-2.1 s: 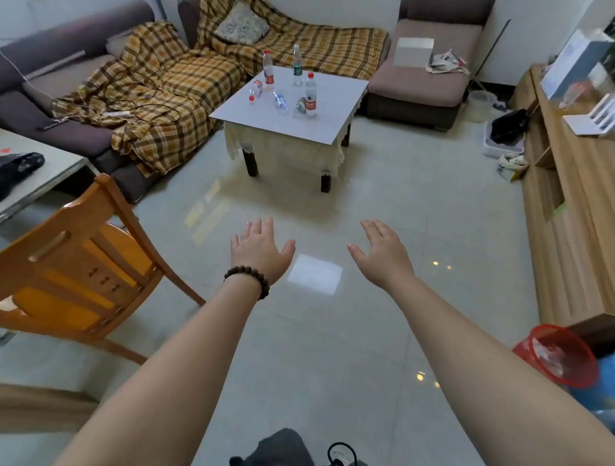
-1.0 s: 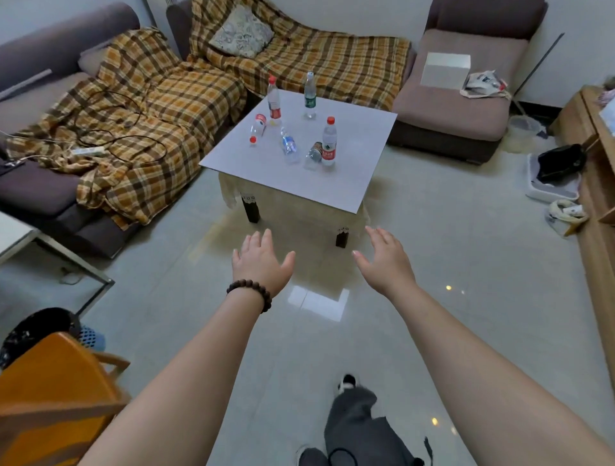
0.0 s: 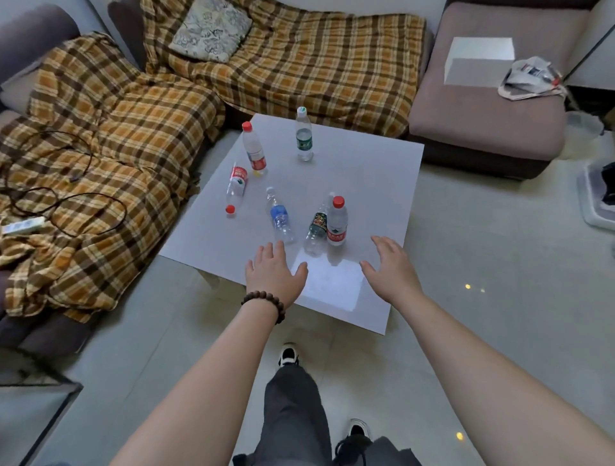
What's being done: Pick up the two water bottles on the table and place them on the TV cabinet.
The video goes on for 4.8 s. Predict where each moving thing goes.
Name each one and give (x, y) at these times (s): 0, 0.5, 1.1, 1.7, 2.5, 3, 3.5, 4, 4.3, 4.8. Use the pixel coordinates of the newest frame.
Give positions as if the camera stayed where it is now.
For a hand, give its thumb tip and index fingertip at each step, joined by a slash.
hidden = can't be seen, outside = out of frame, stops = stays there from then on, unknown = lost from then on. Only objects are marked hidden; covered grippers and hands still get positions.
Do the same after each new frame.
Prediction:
green-label water bottle with white cap: (318, 228) (318, 228) (323, 220) (321, 187) (487, 212) outside outside outside outside outside
red-label water bottle with red cap: (336, 222) (336, 222) (338, 221) (353, 200) (528, 271) outside outside outside outside outside
left hand: (302, 260)/(278, 239) (297, 212)/(287, 201) (328, 214)/(313, 211) (327, 195)/(314, 182) (478, 235)/(476, 203) outside outside outside outside outside
right hand: (364, 259)/(375, 234) (338, 236)/(358, 223) (325, 225)/(343, 213) (336, 206)/(357, 194) (497, 261)/(540, 273) outside outside outside outside outside

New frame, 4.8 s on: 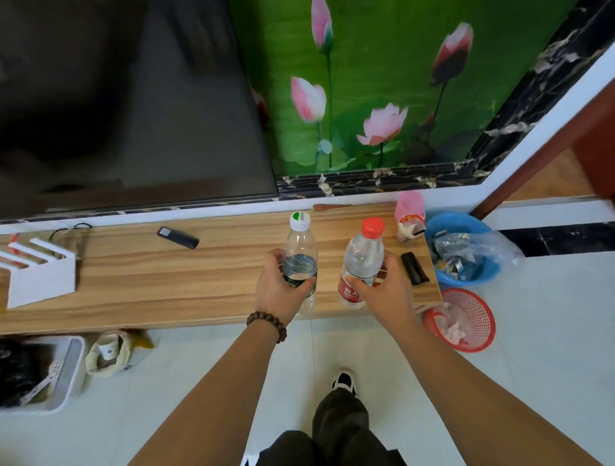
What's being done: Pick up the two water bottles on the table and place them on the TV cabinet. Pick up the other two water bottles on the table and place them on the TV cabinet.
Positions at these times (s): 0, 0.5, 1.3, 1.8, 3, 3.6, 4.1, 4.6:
green-label water bottle with white cap: (300, 261) (304, 217) (303, 213) (302, 215) (302, 215) hidden hidden hidden
red-label water bottle with red cap: (361, 263) (345, 220) (322, 212) (321, 214) (321, 214) hidden hidden hidden
left hand: (315, 278)/(288, 252) (313, 229)/(297, 215) (310, 226)/(294, 211) (308, 226)/(283, 212) (182, 408)/(125, 423) outside unknown
right hand: (346, 277)/(368, 251) (334, 230)/(348, 215) (315, 225)/(325, 210) (322, 224)/(340, 206) (199, 356)/(184, 313) outside unknown

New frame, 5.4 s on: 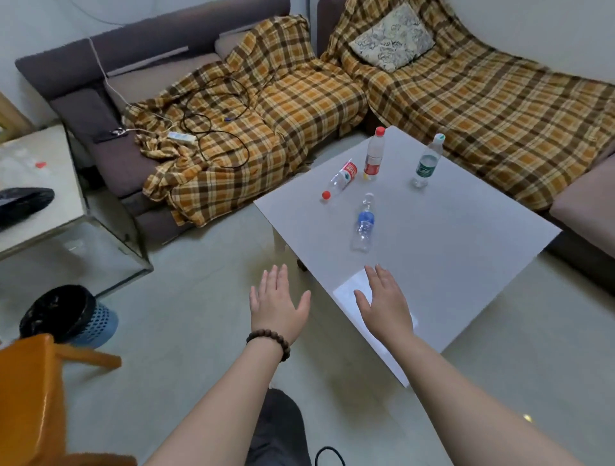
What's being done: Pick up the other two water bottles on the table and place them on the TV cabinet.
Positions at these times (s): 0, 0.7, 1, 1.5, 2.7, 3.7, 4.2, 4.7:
red-label water bottle with red cap: (340, 180) (340, 180) (340, 180) (340, 180) (351, 158) (382, 361) outside hidden
blue-label water bottle with white cap: (364, 222) (364, 222) (364, 222) (365, 217) (376, 196) (357, 458) outside hidden
left hand: (305, 287)/(280, 262) (300, 184)/(297, 167) (314, 175)/(315, 161) (320, 181)/(335, 167) (343, 160)/(343, 160) (370, 374)/(378, 354) outside unknown
right hand: (360, 289)/(369, 264) (340, 207)/(358, 199) (347, 200)/(365, 198) (353, 213)/(378, 213) (360, 188)/(385, 194) (348, 422)/outside outside unknown

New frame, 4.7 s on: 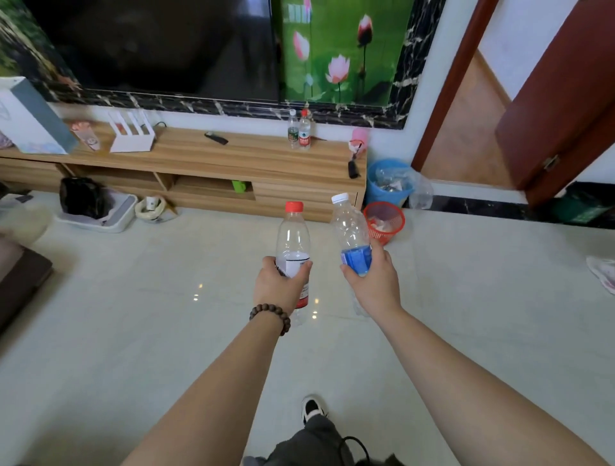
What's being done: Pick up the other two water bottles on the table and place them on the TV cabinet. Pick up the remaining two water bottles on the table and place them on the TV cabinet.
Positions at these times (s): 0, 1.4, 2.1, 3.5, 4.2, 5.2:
red-label water bottle with red cap: (293, 258) (300, 95) (318, 118) (319, 121) (319, 121) hidden
blue-label water bottle with white cap: (354, 251) (330, 103) (337, 122) (331, 113) (331, 113) hidden
left hand: (308, 260)/(288, 265) (307, 94)/(296, 99) (323, 122)/(316, 120) (322, 128)/(311, 124) (280, 97)/(267, 96) (255, 195)/(241, 216)
right hand: (342, 263)/(368, 238) (324, 102)/(337, 96) (330, 124)/(340, 121) (330, 131)/(338, 129) (302, 94)/(305, 93) (242, 174)/(223, 177)

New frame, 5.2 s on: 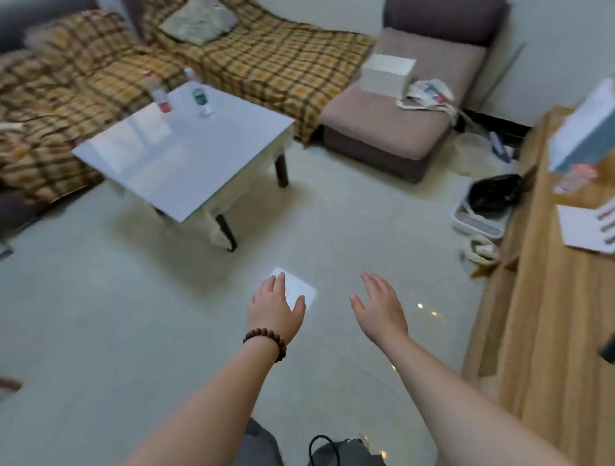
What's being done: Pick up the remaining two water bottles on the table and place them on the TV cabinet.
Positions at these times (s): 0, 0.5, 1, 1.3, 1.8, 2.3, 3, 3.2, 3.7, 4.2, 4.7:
red-label water bottle with red cap: (158, 92) (158, 92) (158, 92) (158, 92) (158, 92) (158, 92) (158, 92) (158, 92) (160, 85) (136, 59) (129, 88)
green-label water bottle with white cap: (198, 92) (198, 92) (198, 92) (198, 92) (198, 92) (198, 92) (198, 92) (198, 92) (193, 89) (158, 64) (113, 104)
left hand: (300, 292)/(280, 271) (129, 300)/(110, 287) (67, 260)/(52, 254) (54, 208)/(41, 204) (60, 135)/(50, 130) (83, 89)/(82, 84) (150, 87)/(138, 77) (165, 94)/(151, 82) (162, 88)/(158, 81) (134, 63)/(139, 57) (118, 93)/(135, 87)
right hand: (353, 292)/(364, 272) (185, 276)/(198, 255) (122, 240)/(134, 224) (107, 198)/(119, 187) (109, 138)/(121, 133) (119, 100)/(133, 98) (172, 89)/(192, 89) (184, 89)/(206, 88) (187, 88)/(200, 86) (149, 65)/(166, 63) (108, 101)/(116, 104)

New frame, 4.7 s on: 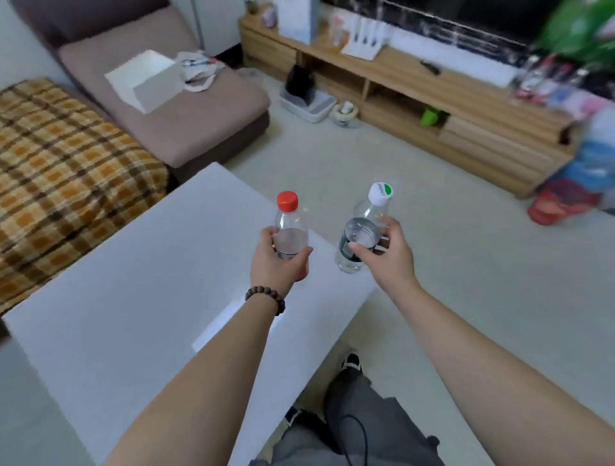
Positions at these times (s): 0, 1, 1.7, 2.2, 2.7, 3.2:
red-label water bottle with red cap: (290, 236) (523, 136) (538, 61) (554, 30) (564, 33) (543, 84)
green-label water bottle with white cap: (362, 231) (592, 173) (596, 81) (603, 47) (596, 52) (566, 88)
left hand: (310, 247)/(283, 231) (540, 145)/(516, 130) (550, 66)/(533, 60) (564, 33)/(548, 27) (574, 37)/(562, 32) (549, 87)/(543, 80)
right hand: (349, 245)/(372, 218) (579, 175)/(607, 167) (584, 83)/(605, 77) (592, 45)/(610, 42) (588, 49)/(601, 50) (559, 87)/(572, 85)

